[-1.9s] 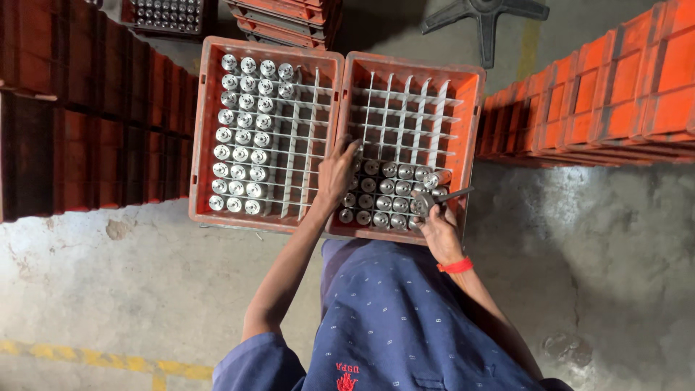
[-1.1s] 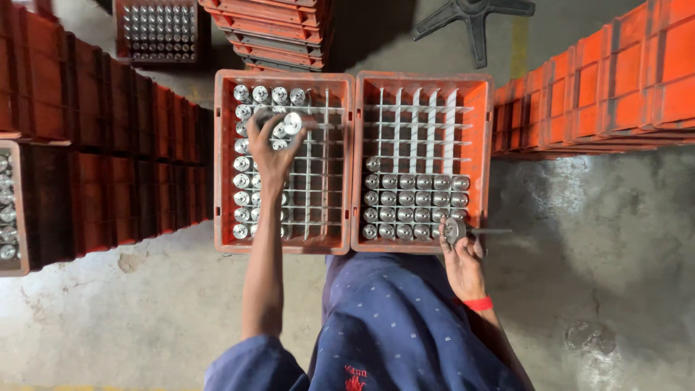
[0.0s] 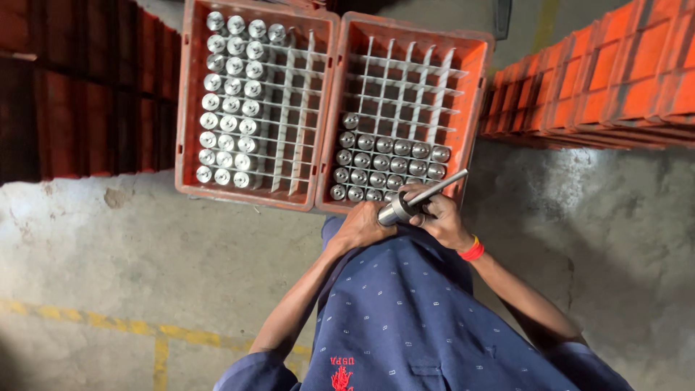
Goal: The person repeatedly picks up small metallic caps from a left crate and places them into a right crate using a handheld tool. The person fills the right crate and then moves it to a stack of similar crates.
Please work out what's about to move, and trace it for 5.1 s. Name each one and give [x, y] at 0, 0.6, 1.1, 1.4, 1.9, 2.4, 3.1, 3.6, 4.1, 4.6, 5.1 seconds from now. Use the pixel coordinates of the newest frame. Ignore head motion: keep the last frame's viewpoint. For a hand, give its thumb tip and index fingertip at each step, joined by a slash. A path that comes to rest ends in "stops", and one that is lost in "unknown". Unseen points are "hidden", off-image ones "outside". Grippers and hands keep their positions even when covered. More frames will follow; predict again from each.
metal gauge tool with rod handle: [421, 197] [459, 185] [462, 211] [462, 222] [428, 187] [416, 206] [464, 193] [433, 188] [407, 192] [431, 200] [442, 212]
small shiny metal cap: [389, 215] [373, 127] stops
small shiny metal cap: [277, 34] [277, 34] [277, 34] [280, 35] [344, 167] [379, 214] [386, 126] stops
small shiny metal cap: [242, 162] [242, 162] [242, 162] [242, 162] [242, 162] [242, 162] [242, 162] [242, 162] [247, 168] [386, 217] [405, 220]
left hand: [394, 231]/[389, 219] [352, 125]/[368, 108] [299, 67]/[290, 30] [303, 52]/[286, 20] [374, 179]/[366, 171] [390, 224]/[385, 205] [370, 139]/[396, 119] [266, 169]/[248, 154] [285, 167]/[277, 161] [394, 232]/[395, 212] [406, 236]/[410, 212]
right hand: [412, 220]/[408, 197] [438, 197]/[446, 183] [442, 220]/[448, 206] [442, 231]/[448, 220] [408, 204]/[415, 186] [398, 229]/[401, 203] [443, 205]/[453, 190] [417, 199]/[421, 184] [390, 208]/[394, 192] [415, 223]/[416, 195] [425, 233]/[426, 209]

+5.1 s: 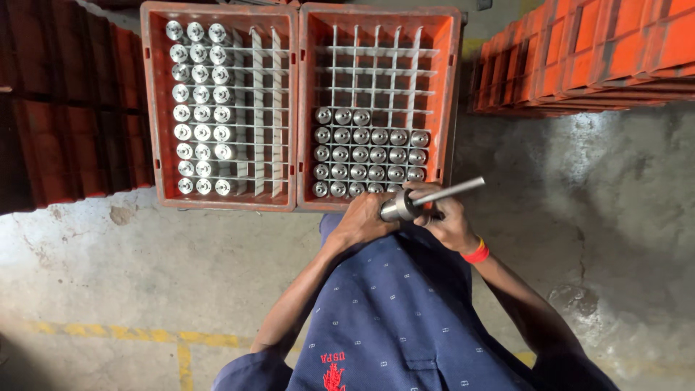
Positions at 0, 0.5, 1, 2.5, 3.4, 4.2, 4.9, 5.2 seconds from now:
metal gauge tool with rod handle: [429, 198] [473, 164] [452, 183] [457, 178] [442, 178] [413, 172] [469, 176] [493, 175]
small shiny metal cap: [390, 211] [379, 119] stops
small shiny metal cap: [223, 187] [223, 187] [233, 183] [390, 188] [401, 119] stops
small shiny metal cap: [223, 152] [223, 152] [223, 152] [223, 152] [233, 151] [353, 195] [395, 187] [421, 120]
left hand: [397, 225]/[400, 200] [362, 136]/[385, 107] [265, 185]/[252, 167] [404, 204]/[395, 171] [258, 159]/[236, 142] [368, 204]/[365, 184] [406, 201]/[397, 168] [395, 134]/[432, 109]
right hand: [414, 221]/[413, 196] [453, 176]/[459, 159] [472, 194]/[446, 170] [433, 194]/[440, 179] [421, 193]/[428, 176] [390, 200]/[395, 175] [442, 191]/[453, 173] [468, 185]/[481, 170]

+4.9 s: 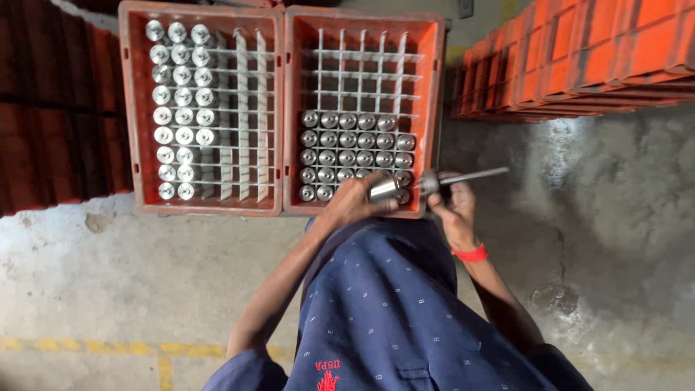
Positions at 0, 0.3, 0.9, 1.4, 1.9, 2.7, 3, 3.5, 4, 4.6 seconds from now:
metal gauge tool with rod handle: [454, 179] [478, 178] [437, 183] [407, 183] [394, 186] [443, 172] [444, 188] [422, 183] [380, 174] [436, 159]
small shiny metal cap: [382, 190] [407, 124] stops
small shiny metal cap: [204, 137] [204, 137] [214, 136] [192, 154] [353, 205] [314, 92] [312, 100] stops
small shiny metal cap: [204, 117] [204, 117] [204, 117] [204, 117] [204, 117] [204, 117] [204, 117] [204, 127] [336, 198] [338, 146]
left hand: [393, 204]/[384, 171] [382, 138]/[417, 114] [240, 143]/[218, 126] [242, 153]/[232, 142] [372, 213]/[367, 192] [316, 110]/[325, 84] [261, 129]/[248, 109] [237, 132]/[213, 118] [349, 208]/[343, 191] [356, 158]/[337, 136]
right hand: [429, 194]/[438, 176] [453, 188]/[465, 173] [423, 198]/[426, 180] [388, 202]/[390, 181] [378, 210]/[381, 186] [421, 187]/[428, 172] [424, 199]/[432, 185] [403, 196]/[407, 183] [364, 196]/[367, 176] [416, 174]/[422, 160]

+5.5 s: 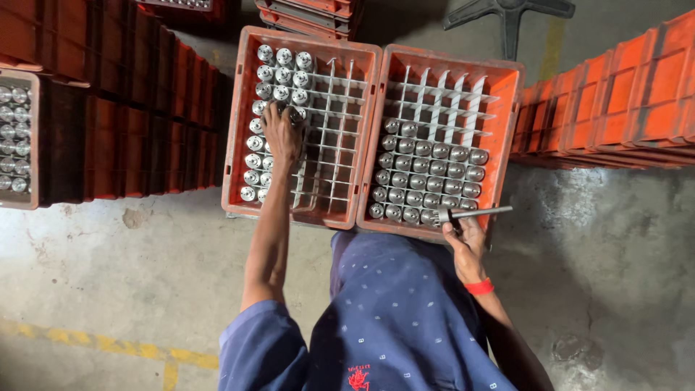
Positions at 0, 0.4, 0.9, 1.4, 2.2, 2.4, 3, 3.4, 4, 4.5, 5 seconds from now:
metal gauge tool with rod handle: [465, 215] [451, 212] [437, 214] [497, 198] [467, 219] [467, 225] [443, 206] [452, 210] [477, 211] [467, 225] [450, 209]
small shiny metal cap: [294, 114] [350, 166] [408, 224] [412, 163] [426, 132] stops
small shiny metal cap: [299, 97] [299, 97] [299, 97] [299, 97] [298, 96] [297, 99] [408, 218] [422, 225] [444, 134] stops
small shiny metal cap: [301, 79] [301, 79] [301, 79] [301, 79] [301, 79] [301, 79] [301, 79] [301, 79] [301, 79] [300, 81] [337, 136]
left hand: [310, 116]/[289, 99] [352, 163]/[356, 162] [403, 234]/[403, 215] [407, 176]/[397, 152] [304, 97]/[288, 79] [308, 101]/[288, 88] [401, 228]/[397, 206] [425, 241]/[417, 223] [406, 146]/[414, 130] [313, 85]/[297, 66] [354, 136]/[346, 143]
right hand: [445, 226]/[450, 213] [428, 227]/[433, 212] [419, 233]/[424, 213] [474, 207]/[481, 196] [446, 229]/[452, 218] [447, 234]/[454, 222] [423, 222]/[427, 205] [436, 228]/[438, 212] [456, 222]/[461, 212] [448, 234]/[454, 221] [431, 222]/[436, 209]

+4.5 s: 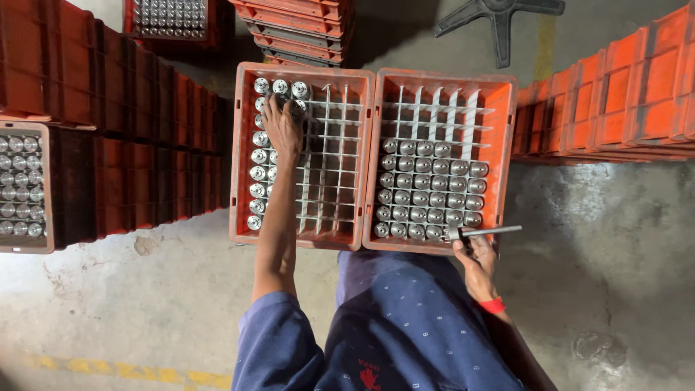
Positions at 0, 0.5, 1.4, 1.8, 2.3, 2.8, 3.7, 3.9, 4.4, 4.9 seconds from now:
metal gauge tool with rod handle: [474, 232] [455, 218] [501, 196] [494, 213] [494, 237] [473, 221] [473, 205] [523, 193] [490, 209] [470, 207]
small shiny metal cap: [298, 108] [337, 160] [435, 193] [461, 151] stops
small shiny metal cap: [300, 89] [300, 89] [300, 89] [300, 89] [299, 90] [333, 148] [440, 225] [460, 168] [480, 151] [480, 151]
left hand: [310, 107]/[293, 90] [354, 154]/[347, 161] [435, 197]/[426, 166] [430, 154]/[446, 139] [301, 91]/[289, 70] [355, 142]/[348, 150] [446, 238]/[437, 218] [454, 184]/[452, 148] [403, 185]/[410, 169] [272, 217]/[260, 212]
right hand: [455, 243]/[460, 229] [437, 233]/[441, 219] [479, 210]/[487, 194] [473, 223]/[480, 211] [476, 245]/[481, 233] [452, 232]/[456, 219] [459, 220]/[461, 204] [500, 203]/[508, 191] [471, 219]/[476, 208] [452, 220]/[456, 207]

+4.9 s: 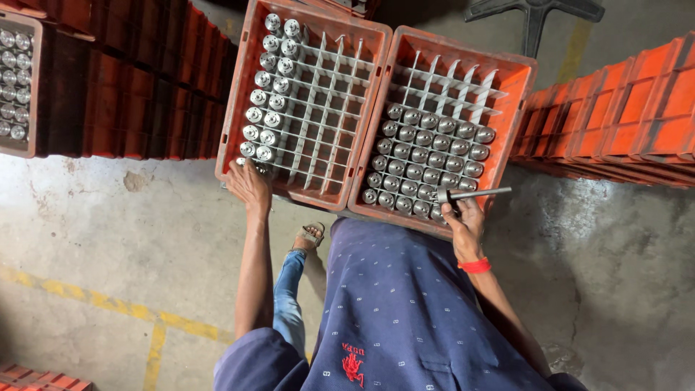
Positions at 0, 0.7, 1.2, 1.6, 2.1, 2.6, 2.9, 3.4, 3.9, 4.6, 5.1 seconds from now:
metal gauge tool with rod handle: [463, 195] [440, 187] [447, 204] [484, 194] [471, 211] [458, 202] [443, 190] [450, 202] [516, 183] [473, 200] [460, 206]
small shiny metal cap: [258, 168] [382, 191] [418, 216] [395, 94] stops
small shiny metal cap: [241, 163] [241, 163] [241, 163] [241, 163] [241, 163] [231, 172] [303, 158] [415, 205] [403, 120] [415, 98] [415, 98]
left hand: [264, 172]/[253, 165] [377, 197]/[377, 176] [420, 235]/[413, 217] [381, 105]/[398, 80] [295, 161]/[293, 137] [242, 176]/[224, 167] [328, 159]/[322, 165] [407, 216]/[405, 193] [393, 135]/[388, 109] [272, 161]/[262, 141] [261, 171]/[243, 158]
right hand: [442, 205]/[449, 194] [418, 205]/[423, 189] [431, 223]/[433, 205] [461, 204]/[469, 192] [451, 221]/[458, 207] [439, 216]/[445, 201] [424, 207]/[427, 191] [427, 216]/[437, 198] [492, 191]/[501, 180] [452, 211]/[459, 199] [439, 218]/[446, 204]

